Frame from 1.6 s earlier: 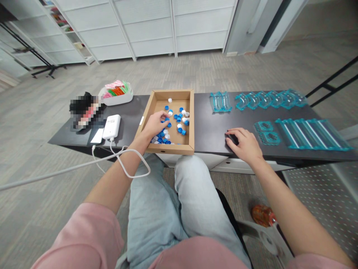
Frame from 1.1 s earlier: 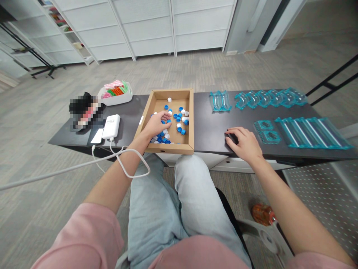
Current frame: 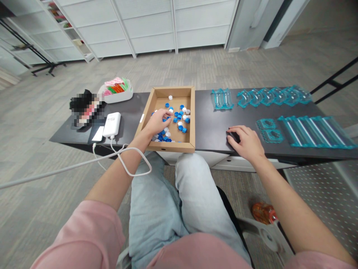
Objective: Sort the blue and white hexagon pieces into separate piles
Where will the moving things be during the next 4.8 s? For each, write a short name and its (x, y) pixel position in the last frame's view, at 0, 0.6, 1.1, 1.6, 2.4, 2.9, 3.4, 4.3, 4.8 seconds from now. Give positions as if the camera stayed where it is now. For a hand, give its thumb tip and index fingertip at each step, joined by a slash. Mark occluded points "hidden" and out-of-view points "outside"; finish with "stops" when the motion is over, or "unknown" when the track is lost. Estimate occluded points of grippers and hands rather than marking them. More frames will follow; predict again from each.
left hand: (171, 120)/(172, 117) (171, 121)/(172, 117) (164, 124)/(163, 121) (169, 121)/(166, 119) (167, 126)/(167, 116) (168, 121)/(167, 119) (167, 125)/(167, 121) stops

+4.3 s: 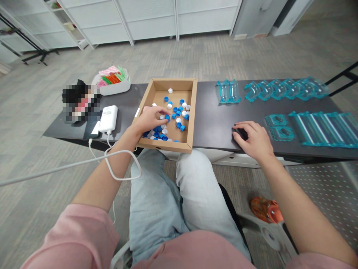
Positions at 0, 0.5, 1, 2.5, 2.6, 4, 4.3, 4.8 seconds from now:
blue hexagon piece: hidden hidden hidden hidden (214, 104) (203, 107) stops
left hand: (166, 121)/(169, 116) (166, 121)/(167, 117) (166, 121)/(167, 114) (211, 113)/(215, 109) (209, 109)/(213, 104) (141, 112)/(141, 105) stops
right hand: (234, 133)/(230, 130) (234, 133)/(229, 128) (234, 133)/(230, 129) (232, 132)/(229, 130) (231, 132)/(229, 130) (227, 131)/(224, 123) (201, 121)/(204, 107) (191, 115)/(189, 110)

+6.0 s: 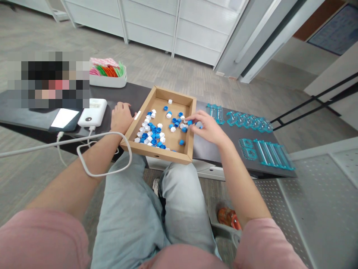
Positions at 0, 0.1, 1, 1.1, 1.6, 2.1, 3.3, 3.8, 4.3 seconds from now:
blue hexagon piece: (190, 123) (204, 120) (201, 124) (199, 123) (199, 126) hidden hidden (205, 128) (205, 128)
blue hexagon piece: hidden hidden hidden hidden hidden (171, 126) (171, 126) (170, 125) (219, 124)
right hand: (189, 127)/(185, 122) (200, 125)/(199, 119) (194, 128)/(197, 118) (193, 126)/(195, 117) (194, 126)/(194, 124) unknown

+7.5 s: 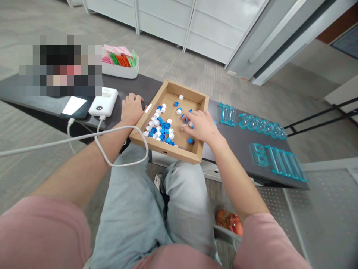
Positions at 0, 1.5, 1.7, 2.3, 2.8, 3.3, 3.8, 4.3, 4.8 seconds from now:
white hexagon piece: hidden hidden hidden (172, 131) (179, 117) (187, 113) (191, 111) (222, 128) (221, 141)
white hexagon piece: hidden (171, 136) (171, 136) (171, 136) (175, 123) (183, 136) stops
left hand: (144, 106)/(142, 100) (140, 103)/(140, 100) (138, 103)/(140, 100) (144, 105)/(140, 99) (146, 105)/(142, 98) (144, 105)/(140, 99) (144, 105)/(140, 100) (141, 103)/(139, 100) (138, 103)/(137, 100)
right hand: (182, 126)/(182, 123) (202, 145)/(206, 140) (207, 141)/(209, 137) (174, 131)/(173, 131) (174, 123)/(178, 121) (179, 114)/(186, 115) (187, 108)/(187, 107) (218, 130)/(216, 127) (216, 143)/(215, 140)

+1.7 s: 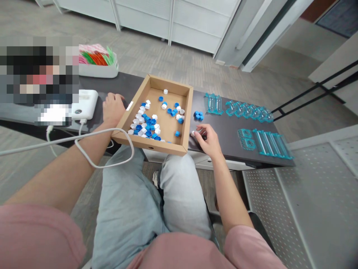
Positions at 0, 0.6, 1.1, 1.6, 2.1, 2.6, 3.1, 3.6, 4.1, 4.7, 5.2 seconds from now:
white hexagon piece: hidden (157, 126) (160, 111) (167, 106) (170, 103) (205, 118) (208, 130) (199, 133) stops
white hexagon piece: (158, 132) (158, 132) (160, 119) (170, 131) stops
left hand: (122, 103)/(124, 100) (127, 104)/(124, 98) (129, 104)/(126, 98) (127, 104)/(124, 99) (128, 104)/(124, 99) (125, 103)/(123, 100) (121, 103)/(121, 100) (123, 103)/(119, 99) (121, 103)/(120, 99) (124, 101)/(121, 98) (131, 103)/(123, 98)
right hand: (194, 133)/(196, 128) (160, 126)/(159, 127) (158, 119)/(162, 115) (160, 108)/(169, 109) (165, 101)/(169, 101) (201, 120)/(202, 118) (203, 133)/(203, 130) (198, 138)/(195, 130) (200, 138)/(195, 129) (185, 116)/(183, 113) (167, 118)/(168, 115)

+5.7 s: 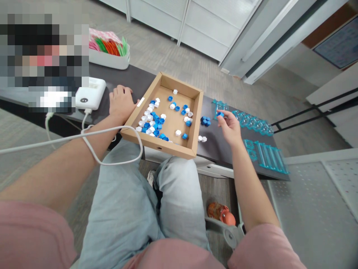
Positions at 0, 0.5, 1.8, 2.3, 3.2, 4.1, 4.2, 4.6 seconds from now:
blue hexagon piece: (221, 114) (210, 125) (209, 122) stops
blue hexagon piece: hidden hidden hidden hidden (220, 118) (208, 126) stops
right hand: (216, 116)/(215, 112) (211, 130)/(212, 123) (210, 131)/(210, 122) (171, 127)/(170, 124) (218, 120)/(217, 116) (207, 131)/(207, 130) (208, 131)/(207, 128) (210, 130)/(209, 131)

